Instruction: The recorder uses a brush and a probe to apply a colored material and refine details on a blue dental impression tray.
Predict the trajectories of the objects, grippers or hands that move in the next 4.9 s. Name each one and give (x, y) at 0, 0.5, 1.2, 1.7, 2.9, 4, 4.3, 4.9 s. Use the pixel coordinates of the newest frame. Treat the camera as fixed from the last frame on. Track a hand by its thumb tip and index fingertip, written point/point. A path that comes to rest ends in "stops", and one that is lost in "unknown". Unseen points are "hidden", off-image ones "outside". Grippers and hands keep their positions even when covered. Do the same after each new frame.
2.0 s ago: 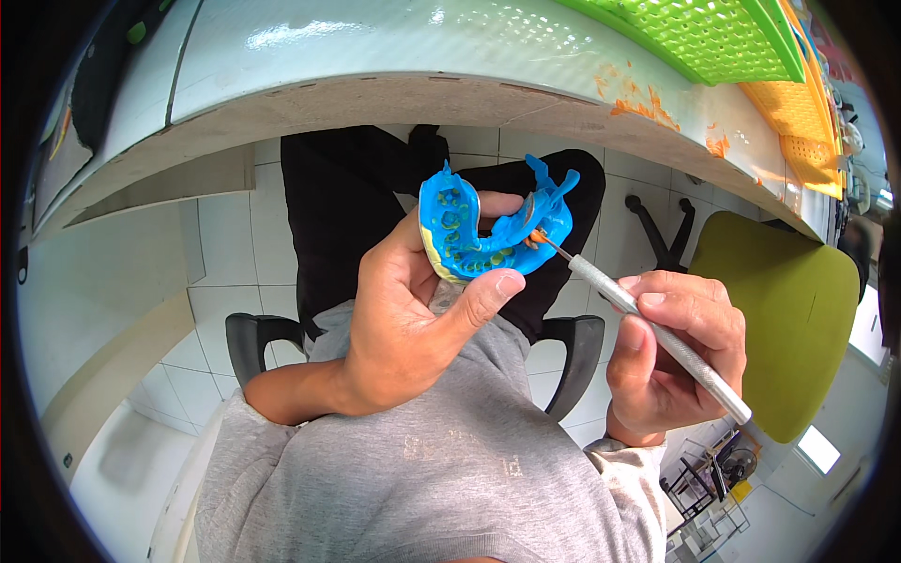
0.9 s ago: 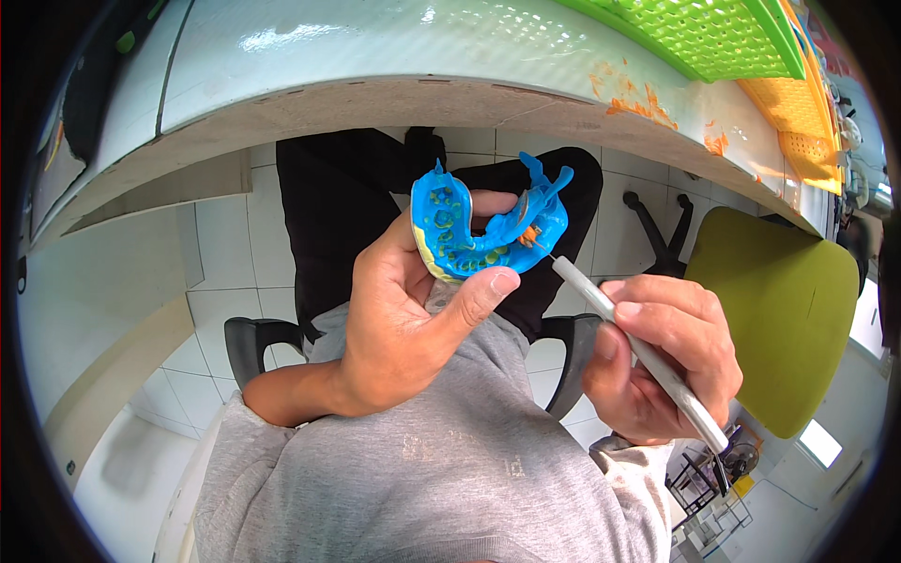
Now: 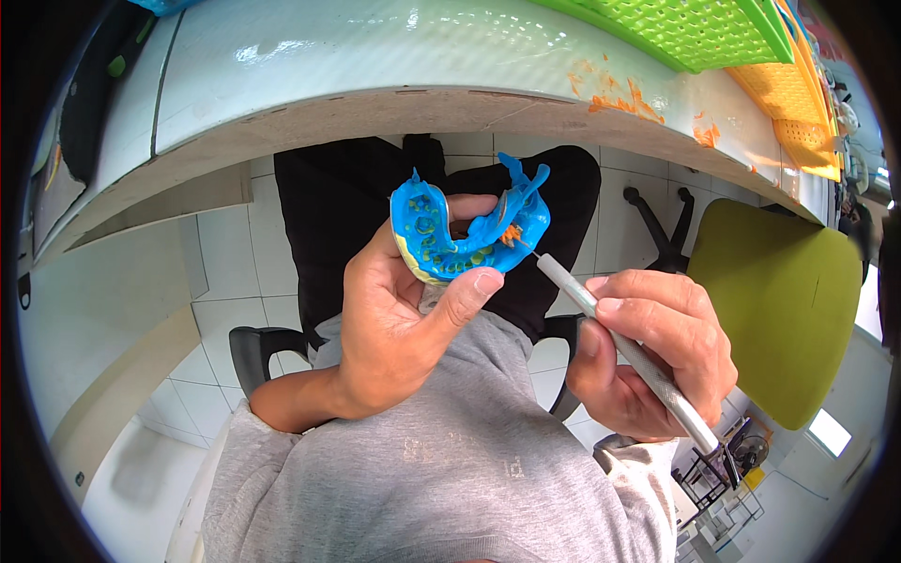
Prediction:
metal scalpel-like tool: (619, 342) (612, 334) (608, 342) (629, 342) (636, 341) (640, 355) (633, 352) (634, 346)
left hand: (502, 274)/(481, 202) (500, 273)/(477, 201) (498, 278)/(485, 212) (499, 280)/(489, 218) (506, 279)/(496, 216) (501, 282)/(491, 219) stops
right hand: (599, 305)/(623, 300) (597, 305)/(615, 297) (590, 317)/(612, 312) (597, 309)/(614, 297) (609, 320)/(628, 313) (608, 331)/(635, 320) (600, 326)/(630, 319) (601, 320)/(627, 311)

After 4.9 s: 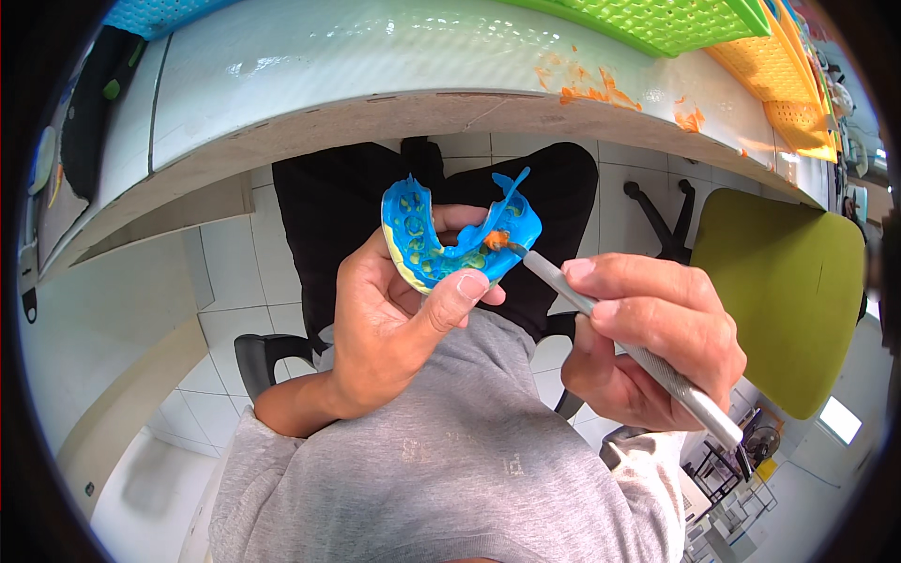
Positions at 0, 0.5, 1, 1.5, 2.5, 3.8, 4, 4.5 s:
blue dental impression tray: (450, 255) (450, 255) (432, 252) (469, 271) (427, 245) (469, 233) (467, 238) (460, 244)
metal scalpel-like tool: (624, 338) (627, 342) (733, 331) (737, 218) (736, 210) (678, 258) (717, 237) (705, 234)
left hand: (486, 276)/(473, 218) (486, 276)/(474, 220) (466, 283)/(462, 220) (473, 312)/(438, 225) (398, 273)/(387, 181) (471, 271)/(446, 172) (482, 285)/(440, 176) (471, 298)/(434, 189)
right hand: (590, 313)/(612, 301) (593, 314)/(619, 308) (724, 349)/(763, 332) (735, 206)/(746, 184) (750, 209)/(734, 183) (675, 265)/(693, 242) (733, 249)/(733, 235) (721, 236)/(717, 223)

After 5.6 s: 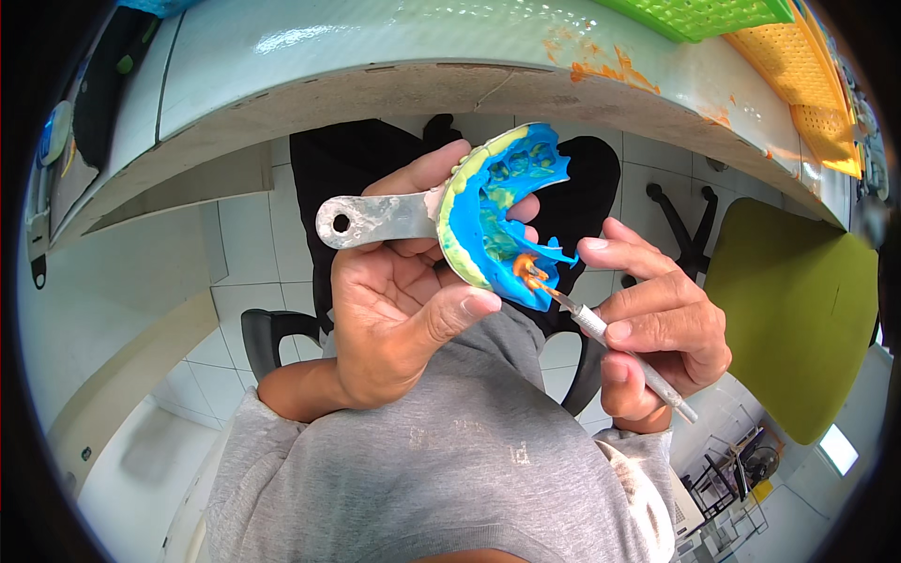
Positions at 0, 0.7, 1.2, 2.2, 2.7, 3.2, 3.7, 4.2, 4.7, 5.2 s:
blue dental impression tray: (490, 225) (486, 222) (485, 216) (479, 210) (475, 208) (471, 206) (467, 208) (463, 204) (461, 204) hidden
metal scalpel-like tool: (619, 350) (611, 352) (607, 351) (605, 349) (634, 347) (649, 367) (629, 358) (624, 355) (625, 358) (625, 364)
left hand: (503, 298)/(445, 136) (510, 303)/(442, 135) (504, 299)/(438, 133) (500, 287)/(428, 131) (476, 272)/(451, 138) (474, 273)/(442, 136) (480, 275)/(427, 130) (471, 279)/(430, 135) (470, 279)/(429, 138) unknown
right hand: (590, 343)/(615, 321) (588, 349)/(609, 331) (582, 353)/(603, 335) (588, 337)/(604, 335) (592, 403)/(639, 364) (583, 372)/(671, 356) (557, 356)/(633, 336) (579, 349)/(631, 332) (581, 351)/(633, 334) (558, 353)/(633, 344)

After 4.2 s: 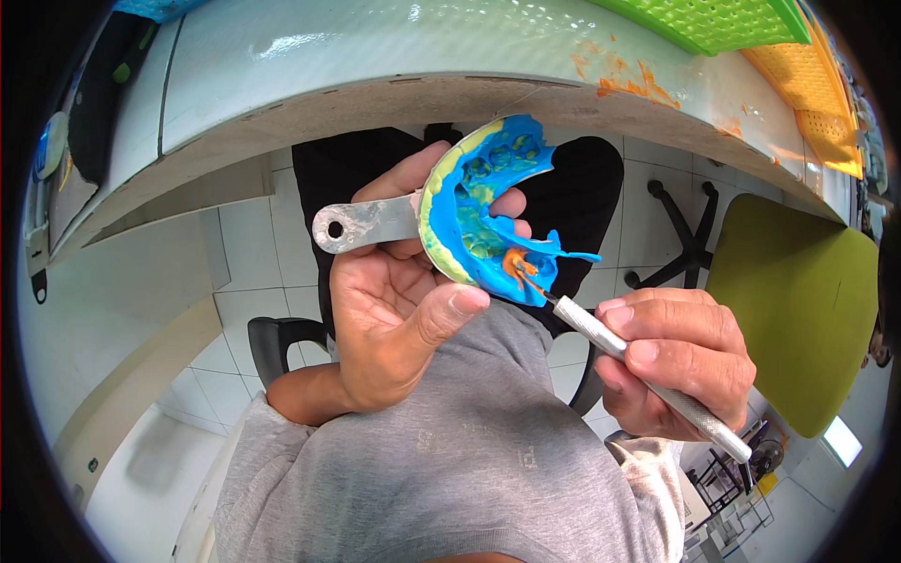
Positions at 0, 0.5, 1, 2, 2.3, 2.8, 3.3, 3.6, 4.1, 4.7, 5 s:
metal scalpel-like tool: (636, 366) (638, 368) (638, 374) (637, 373) (643, 371) (644, 366) (639, 365) (635, 366) (646, 372) (749, 311) (723, 269)
right hand: (592, 360)/(644, 345) (594, 362)/(646, 346) (573, 364)/(646, 356) (576, 364)/(645, 357) (580, 361)/(653, 348) (580, 363)/(654, 352) (572, 360)/(648, 346) (574, 363)/(649, 351) (579, 368)/(650, 355) (717, 316)/(757, 317) (713, 241)/(743, 248)

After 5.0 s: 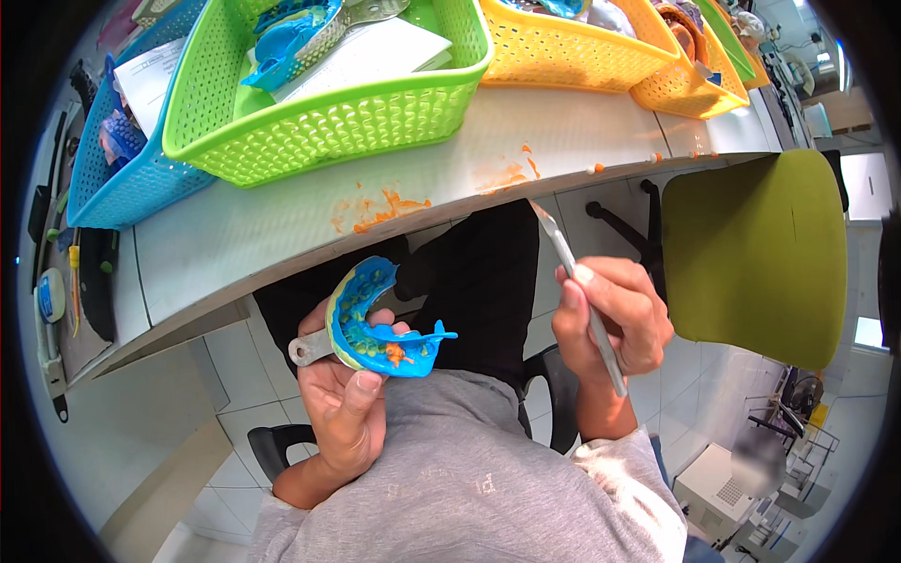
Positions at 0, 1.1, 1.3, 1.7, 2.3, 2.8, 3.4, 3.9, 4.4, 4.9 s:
blue dental impression tray: (363, 327) (378, 341) (369, 332) (369, 333) (374, 334) (374, 328) (390, 323) stops
metal scalpel-like tool: (583, 293) (562, 251) (585, 290) (568, 272) (659, 281) (616, 220) (627, 199) (642, 188) (655, 203) (657, 203)
left hand: (372, 373)/(341, 296) (390, 390)/(351, 306) (386, 382)/(342, 300) (383, 382)/(343, 299) (385, 384)/(345, 303) (380, 371)/(346, 299) (404, 367)/(362, 294) stops
right hand: (570, 271)/(593, 267) (545, 247)/(573, 241) (576, 284)/(585, 268) (603, 266)/(572, 252) (671, 284)/(666, 268) (632, 240)/(624, 208) (633, 203)/(631, 187) (652, 192)/(648, 176) (675, 195)/(667, 193) (683, 200)/(654, 186)

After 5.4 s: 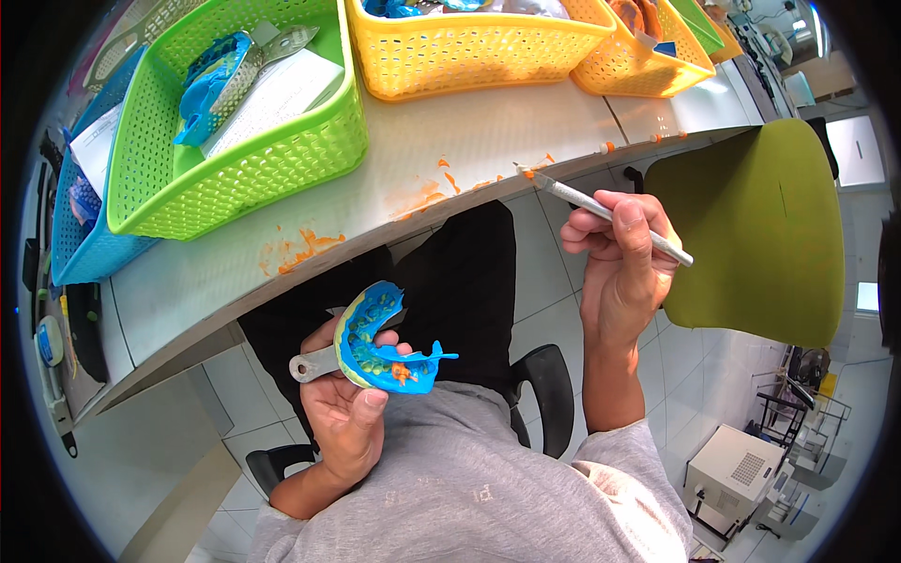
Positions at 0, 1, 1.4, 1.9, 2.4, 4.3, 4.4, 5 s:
blue dental impression tray: (370, 346) (374, 345) (380, 327) (388, 307) (408, 294) (394, 333) stops
metal scalpel-like tool: (607, 214) (587, 237) (601, 227) (597, 242) (609, 225) (580, 236) (585, 236) (564, 239)
right hand: (633, 203)/(603, 194) (582, 233)/(587, 209) (605, 224)/(599, 194) (584, 228)/(587, 209) (593, 222)/(598, 198) (570, 229)/(572, 212) (568, 230)/(570, 214) (569, 234)/(560, 209)

